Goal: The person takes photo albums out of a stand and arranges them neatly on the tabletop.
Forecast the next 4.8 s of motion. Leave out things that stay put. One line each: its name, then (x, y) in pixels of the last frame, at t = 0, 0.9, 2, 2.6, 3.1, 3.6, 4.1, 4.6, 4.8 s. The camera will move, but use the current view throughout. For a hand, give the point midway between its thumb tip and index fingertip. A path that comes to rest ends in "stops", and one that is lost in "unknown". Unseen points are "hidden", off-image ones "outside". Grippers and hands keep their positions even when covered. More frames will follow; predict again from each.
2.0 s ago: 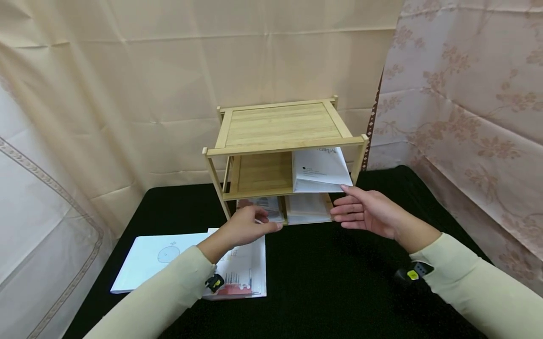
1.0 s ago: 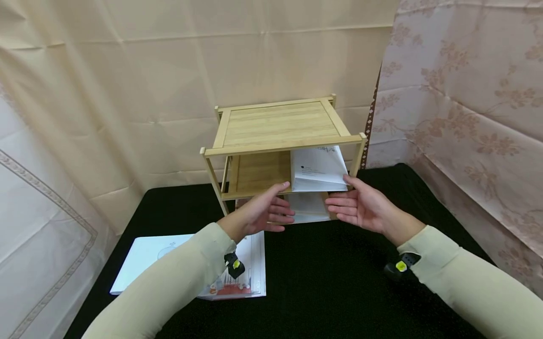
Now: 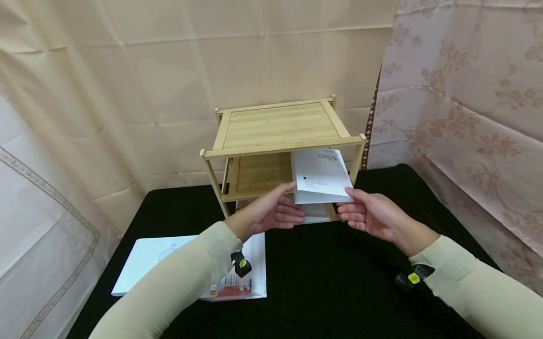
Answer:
white album with black lettering: (321, 172) (324, 186) (321, 206) (320, 220) (318, 227) (316, 239) (311, 250) (307, 256) (305, 255)
left hand: (297, 195) (306, 199) (301, 218) (298, 232) (295, 231) (293, 241) (287, 249) (284, 258) (282, 257)
right hand: (345, 194) (350, 199) (344, 208) (342, 222) (340, 230) (336, 240) (330, 249) (327, 255) (324, 255)

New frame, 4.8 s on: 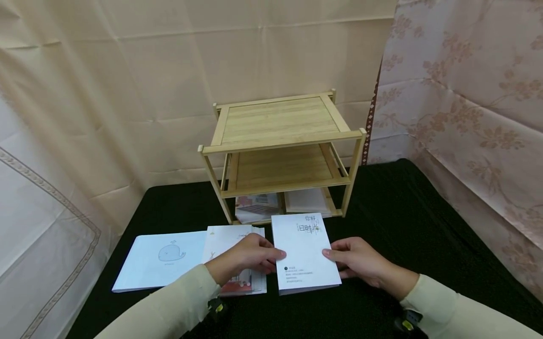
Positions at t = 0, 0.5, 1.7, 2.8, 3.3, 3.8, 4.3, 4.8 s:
white album with black lettering: (305, 251) (300, 251) (295, 256) stops
left hand: (282, 254) (277, 254) (274, 260) (274, 260) (271, 252) (271, 236) (281, 223) (289, 210)
right hand: (324, 251) (318, 254) (315, 260) (316, 260) (318, 256) (328, 234) (332, 224) (333, 219)

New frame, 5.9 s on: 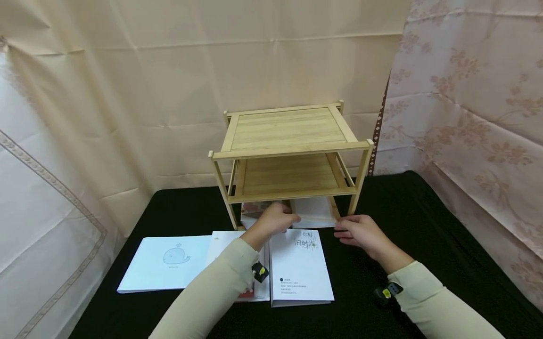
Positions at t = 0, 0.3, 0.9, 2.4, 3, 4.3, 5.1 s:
beige-bordered album with red seal design: (313, 210) (314, 209) (315, 209) (314, 214) (318, 222) (336, 241) (353, 249)
left hand: (299, 218) (301, 216) (298, 213) (296, 223) (299, 235) (310, 241) (327, 248)
right hand: (339, 221) (339, 219) (342, 215) (341, 223) (341, 230) (360, 252) (379, 260)

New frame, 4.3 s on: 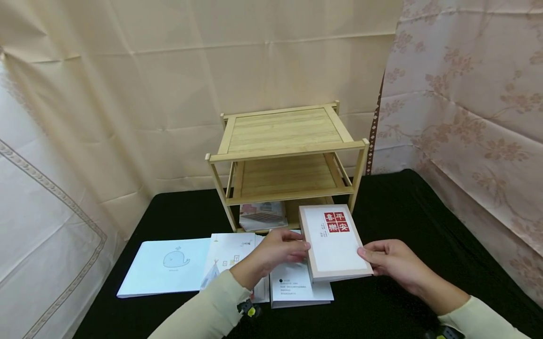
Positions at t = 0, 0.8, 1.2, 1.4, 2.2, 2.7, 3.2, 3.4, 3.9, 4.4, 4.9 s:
beige-bordered album with red seal design: (334, 240) (354, 249) (357, 250) (357, 251) (355, 256) (354, 259) (353, 258) (354, 257) (353, 257) (348, 266) (348, 266)
left hand: (308, 241) (325, 248) (327, 250) (327, 252) (327, 255) (326, 254) (326, 254) (326, 254) (325, 252) (313, 241) (287, 228)
right hand: (358, 251) (378, 258) (380, 262) (380, 264) (378, 266) (376, 270) (375, 271) (376, 272) (375, 271) (356, 252) (322, 237)

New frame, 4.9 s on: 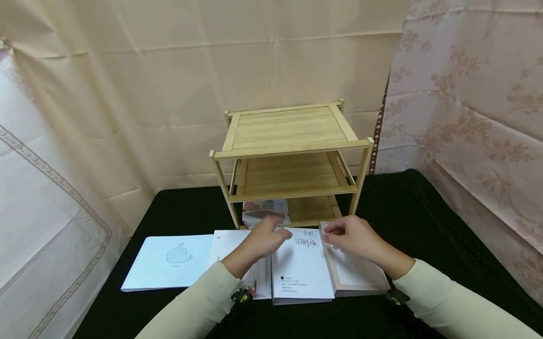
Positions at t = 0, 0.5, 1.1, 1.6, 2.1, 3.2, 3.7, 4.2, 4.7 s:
album with pink illustration and red spine: (265, 207) (265, 207) (265, 207) (270, 207) (271, 208) (274, 207) (277, 207) (286, 208) (287, 212)
left hand: (289, 226) (272, 212) (267, 206) (265, 205) (266, 206) (264, 202) (259, 198) (266, 201) (265, 208)
right hand: (324, 236) (306, 226) (295, 215) (289, 208) (285, 208) (288, 202) (297, 200) (306, 204) (309, 210)

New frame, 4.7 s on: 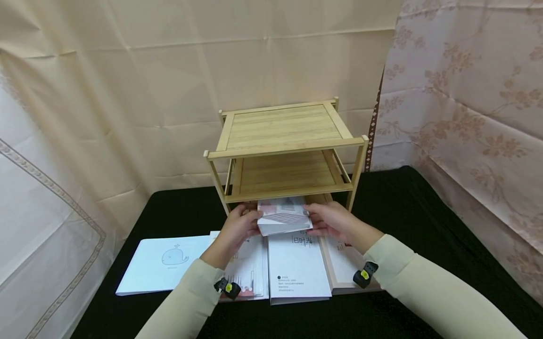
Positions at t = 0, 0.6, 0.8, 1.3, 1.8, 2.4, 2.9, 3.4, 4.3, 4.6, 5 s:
album with pink illustration and red spine: (283, 211) (294, 218) (298, 221) (311, 229) (327, 241) (357, 248) (384, 245) (395, 240) (403, 242) stops
left hand: (261, 208) (272, 223) (276, 227) (290, 239) (306, 252) (336, 260) (361, 249) (369, 237) (384, 238) (387, 243) (385, 246)
right hand: (305, 209) (315, 224) (319, 227) (334, 236) (352, 250) (383, 259) (412, 256) (422, 251) (427, 254) stops

